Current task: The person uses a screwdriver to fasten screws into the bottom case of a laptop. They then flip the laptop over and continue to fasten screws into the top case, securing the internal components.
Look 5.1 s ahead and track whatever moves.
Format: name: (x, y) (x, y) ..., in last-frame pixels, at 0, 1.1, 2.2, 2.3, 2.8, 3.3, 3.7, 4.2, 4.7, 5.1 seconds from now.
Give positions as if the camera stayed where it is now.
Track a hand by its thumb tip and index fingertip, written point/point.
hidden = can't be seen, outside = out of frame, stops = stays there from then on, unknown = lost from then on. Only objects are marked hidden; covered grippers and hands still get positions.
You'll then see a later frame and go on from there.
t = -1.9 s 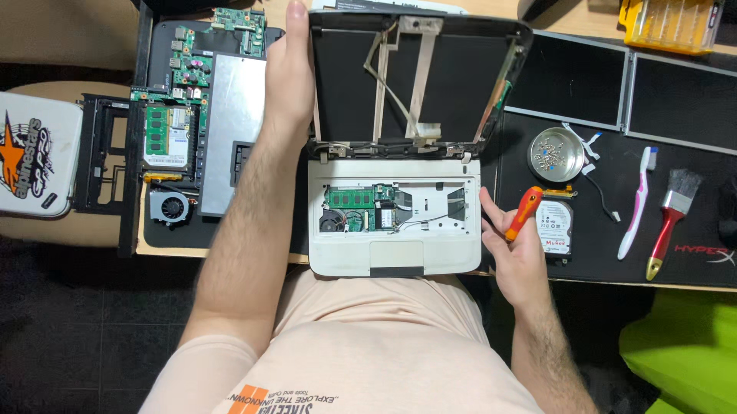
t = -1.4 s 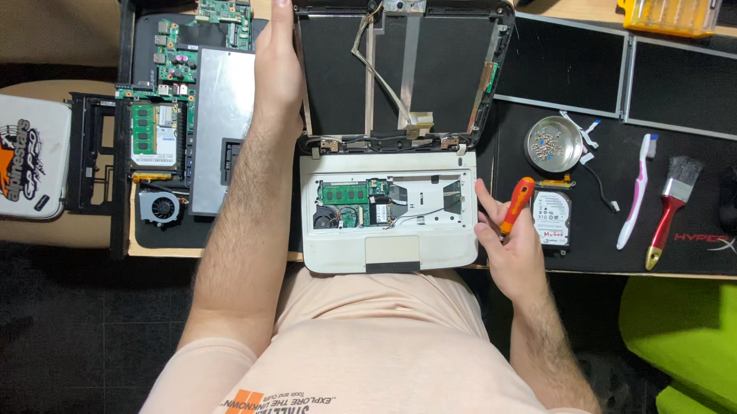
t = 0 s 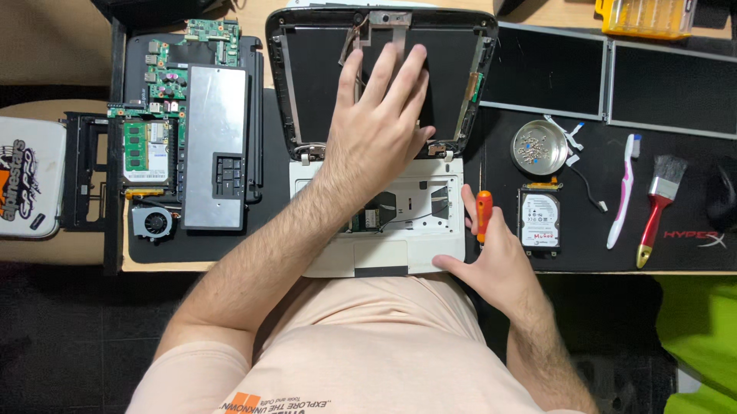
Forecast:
orange-handled screwdriver: (484, 209) (480, 215) (499, 168) (500, 167) (495, 170) (500, 170) (499, 169) (501, 172) (504, 167) (503, 165)
left hand: (427, 127)/(420, 71) (377, 178)/(368, 145) (347, 253)/(329, 212) (348, 251)/(331, 211) (352, 258)/(340, 209) (353, 257)/(338, 213) (352, 255)/(336, 213) (352, 254)/(336, 217) stops
right hand: (436, 262)/(468, 185) (432, 265)/(468, 184) (479, 163)/(469, 164) (482, 159)/(477, 154) (474, 164)/(510, 154) (478, 159)/(509, 158) (477, 158)/(509, 160) (474, 160)/(511, 158) (480, 157)/(522, 151) (482, 158)/(527, 145)

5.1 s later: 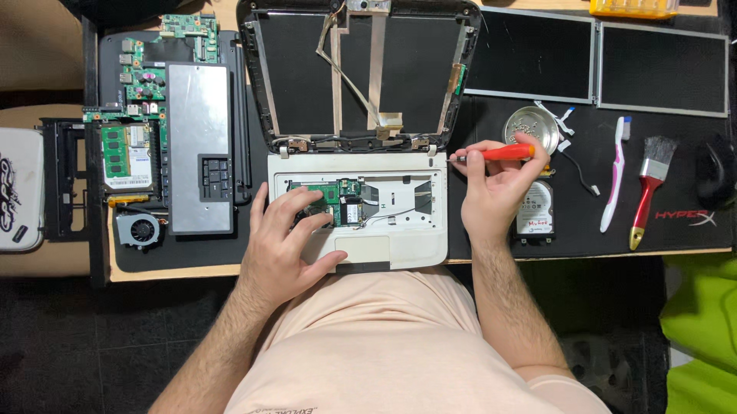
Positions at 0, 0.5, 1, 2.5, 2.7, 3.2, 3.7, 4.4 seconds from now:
orange-handled screwdriver: (496, 154) (495, 155) (492, 158) (489, 167) (489, 170) hidden hidden (481, 194)
left hand: (347, 253)/(329, 220) (349, 253)/(331, 221) (348, 253)/(330, 222) (349, 249)/(325, 200) (349, 250)/(324, 200) (349, 251)/(325, 200) (345, 250)/(320, 207) (344, 278)/(312, 241)
right hand: (475, 149)/(521, 133) (474, 149)/(515, 137) (473, 152)/(512, 137) (470, 162)/(468, 159) (469, 164)/(465, 160) (468, 171)/(455, 163) (452, 187)/(429, 172) (466, 193)/(458, 186)

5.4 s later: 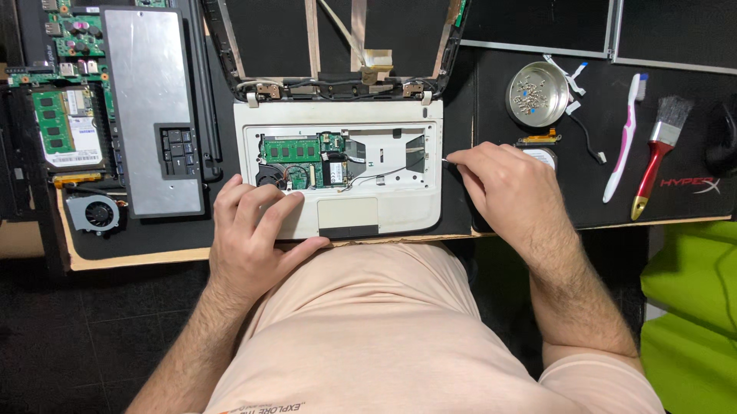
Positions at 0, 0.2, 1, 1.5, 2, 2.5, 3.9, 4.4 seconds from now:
orange-handled screwdriver: (479, 168) (480, 171) (483, 182) (485, 188) (479, 215) hidden hidden (483, 220)
left hand: (327, 236)/(300, 196) (327, 236)/(299, 195) (329, 237)/(301, 195) (327, 237)/(300, 195) (329, 237)/(301, 196) (329, 236)/(302, 196) (330, 234)/(304, 196) (361, 231)/(325, 201)
right hand: (463, 165)/(453, 159) (464, 165)/(458, 165) (458, 156)/(459, 158) (463, 182)/(463, 180) (459, 210)/(456, 207) (460, 211)/(457, 206) (452, 209)/(448, 208) (465, 209)/(459, 203)

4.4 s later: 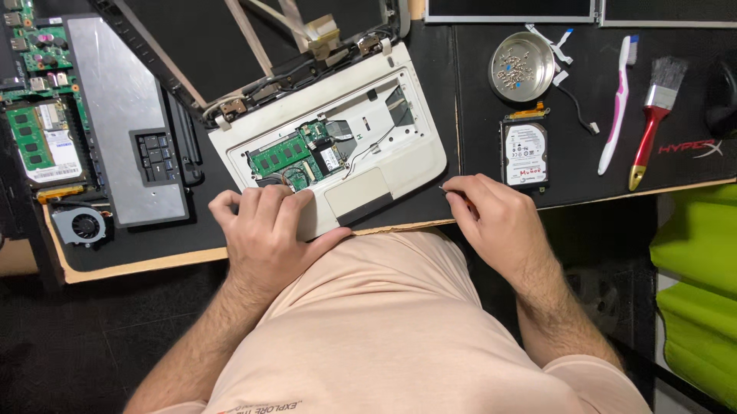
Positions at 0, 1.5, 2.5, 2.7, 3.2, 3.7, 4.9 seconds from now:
orange-handled screwdriver: (471, 204) hidden (469, 196) (443, 215) (361, 232) hidden (388, 274)
left hand: (346, 224)/(306, 197) (341, 227)/(310, 198) (341, 226)/(309, 195) (340, 233)/(307, 195) (318, 242)/(291, 203) (318, 241)/(290, 204) (303, 245)/(242, 196)
right hand: (452, 193)/(446, 188) (460, 174)/(454, 178) (453, 186)/(453, 184) (428, 214)/(419, 204) (351, 241)/(345, 236) (350, 240)/(347, 236) (359, 288)/(351, 270)

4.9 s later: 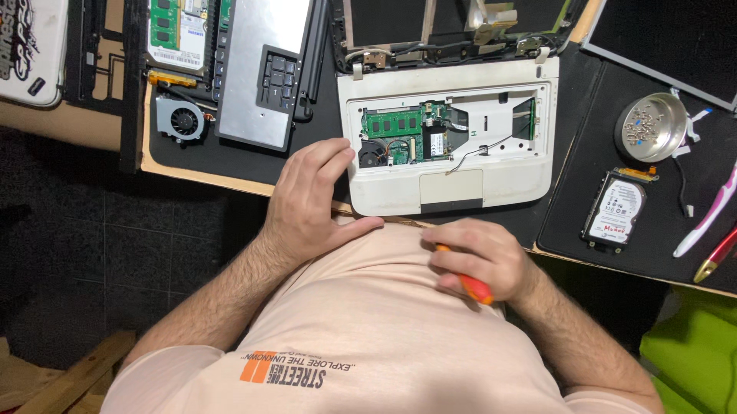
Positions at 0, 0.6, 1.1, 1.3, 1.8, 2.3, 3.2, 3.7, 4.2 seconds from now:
orange-handled screwdriver: (468, 278) (428, 210) (431, 211) (427, 215) (433, 184) (366, 170) (352, 164) (357, 155) (360, 153)
left hand: (389, 219)/(356, 151) (385, 222)/(343, 148) (382, 218)/(343, 149) (376, 218)/(336, 151) (373, 223)/(331, 161) (372, 223)/(330, 160) (369, 222)/(330, 159) stops
right hand: (434, 281)/(428, 261) (421, 216)/(440, 194) (429, 213)/(443, 190) (430, 218)/(442, 198) (409, 191)/(412, 186) (351, 178)/(359, 162) (346, 183)/(339, 154) (344, 178)/(346, 149) (343, 172)/(348, 150)

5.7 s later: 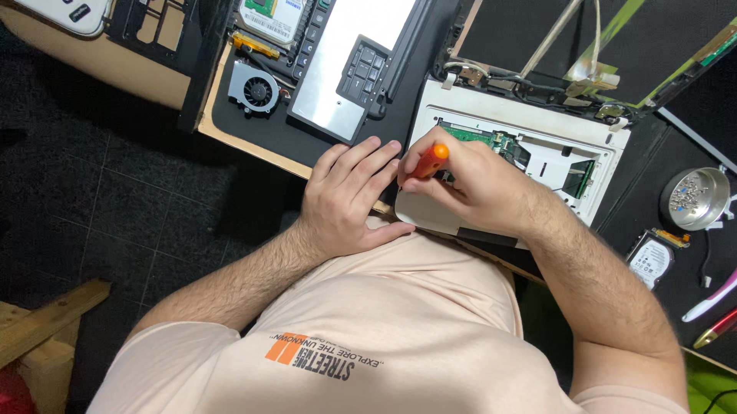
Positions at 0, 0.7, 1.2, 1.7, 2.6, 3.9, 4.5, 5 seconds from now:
orange-handled screwdriver: (427, 164) (414, 173) (387, 211) (452, 225) (383, 263) (355, 192) (362, 200) (363, 203)
left hand: (419, 228)/(399, 162) (420, 229)/(399, 164) (422, 226)/(400, 162) (418, 226)/(403, 164) (386, 239)/(396, 226) (381, 192)/(375, 188) (389, 200)/(380, 197) (388, 203)/(385, 199)
right hand: (409, 183)/(407, 164) (400, 194)/(400, 176) (384, 213)/(387, 199) (424, 226)/(439, 208) (375, 272)/(365, 265) (506, 232)/(514, 235) stops

